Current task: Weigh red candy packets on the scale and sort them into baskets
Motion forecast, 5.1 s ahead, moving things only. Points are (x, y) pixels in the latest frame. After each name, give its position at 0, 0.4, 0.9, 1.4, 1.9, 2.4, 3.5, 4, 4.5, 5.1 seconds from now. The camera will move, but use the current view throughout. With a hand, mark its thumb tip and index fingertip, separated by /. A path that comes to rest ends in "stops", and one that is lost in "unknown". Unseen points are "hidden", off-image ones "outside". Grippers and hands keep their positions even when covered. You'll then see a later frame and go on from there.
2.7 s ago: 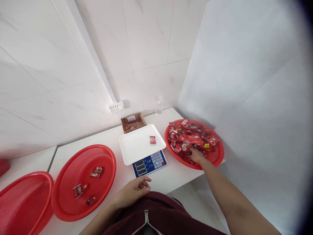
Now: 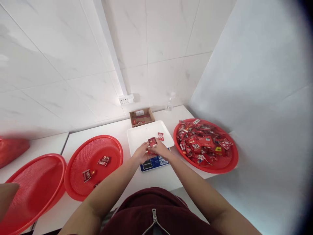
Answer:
red plastic basket: (94, 167) (94, 167) (94, 167) (94, 167) (93, 162) (97, 159) (97, 159) (97, 159) (97, 159) (94, 150)
handful of red candy packets: (152, 144) (149, 141) (149, 141) (149, 141) (149, 141) (149, 141) (149, 141) (146, 142) (147, 142) (149, 143)
red and white candy packet: hidden hidden hidden hidden hidden hidden (191, 139) (162, 136) (160, 140) (158, 145)
left hand: (151, 142)/(151, 142) (141, 142)/(139, 141) (136, 154)/(136, 154) (133, 173)/(134, 167) (117, 174)/(118, 163) (118, 172)/(119, 162) (133, 167)/(132, 157) (125, 171)/(123, 162) (121, 174)/(121, 164) (104, 169)/(107, 162)
right hand: (148, 149)/(150, 141) (157, 142)/(159, 135) (195, 161)/(197, 154) (197, 159)/(196, 153) unknown

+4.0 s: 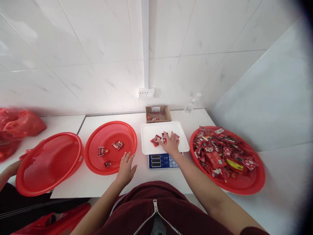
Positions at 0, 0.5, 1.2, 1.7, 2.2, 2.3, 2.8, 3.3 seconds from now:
red plastic basket: (49, 163) (49, 163) (49, 163) (51, 155) (53, 149) (64, 139) (99, 130) (101, 130)
red plastic basket: (111, 148) (111, 148) (108, 137) (104, 136) (94, 176) (86, 186) (62, 176) (62, 176)
small red candy packet: (173, 137) (173, 137) (173, 137) (173, 137) (173, 137) (173, 137) (168, 133) (165, 134)
red and white candy packet: (177, 138) (174, 141) (171, 145) (171, 145) (171, 145) (171, 145) hidden hidden
left hand: (135, 164)/(134, 155) (131, 166)/(131, 157) (115, 157)/(118, 151) unknown
right hand: (159, 140)/(164, 132) (157, 144)/(159, 135) (203, 160)/(208, 156) (204, 161)/(206, 158) (204, 162)/(205, 158) (203, 161)/(204, 157) (155, 148)/(160, 135) (159, 140)/(160, 137)

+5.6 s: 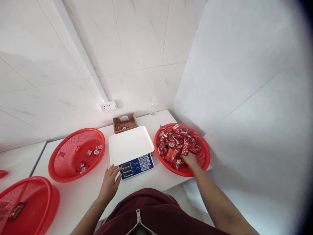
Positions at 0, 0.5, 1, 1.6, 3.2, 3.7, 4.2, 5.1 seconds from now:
handful of patterned red candy packets: hidden (198, 148) (137, 162) (126, 152) (127, 148) stops
red and yellow candy packet: hidden hidden hidden hidden hidden hidden (180, 150) (138, 151)
left hand: (120, 174)/(122, 169) (133, 174)/(136, 170) (132, 166)/(134, 159) (118, 151)/(119, 149) (109, 175)/(112, 172) (114, 174)/(117, 171) (115, 175)/(119, 173) (107, 182)/(112, 178)

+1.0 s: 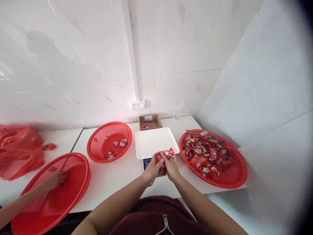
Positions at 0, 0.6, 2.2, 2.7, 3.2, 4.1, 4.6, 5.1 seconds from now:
handful of patterned red candy packets: (164, 157) (152, 147) (152, 144) stops
red and yellow candy packet: hidden hidden hidden hidden (208, 157) (161, 150) stops
left hand: (164, 158)/(163, 154) (147, 144)/(147, 143) (138, 164)/(138, 162) (142, 165)/(143, 163) (142, 165)/(145, 165) (135, 170)/(138, 168) (113, 155)/(109, 149) (99, 157)/(83, 153)
right hand: (160, 152)/(161, 155) (155, 143)/(156, 143) unknown

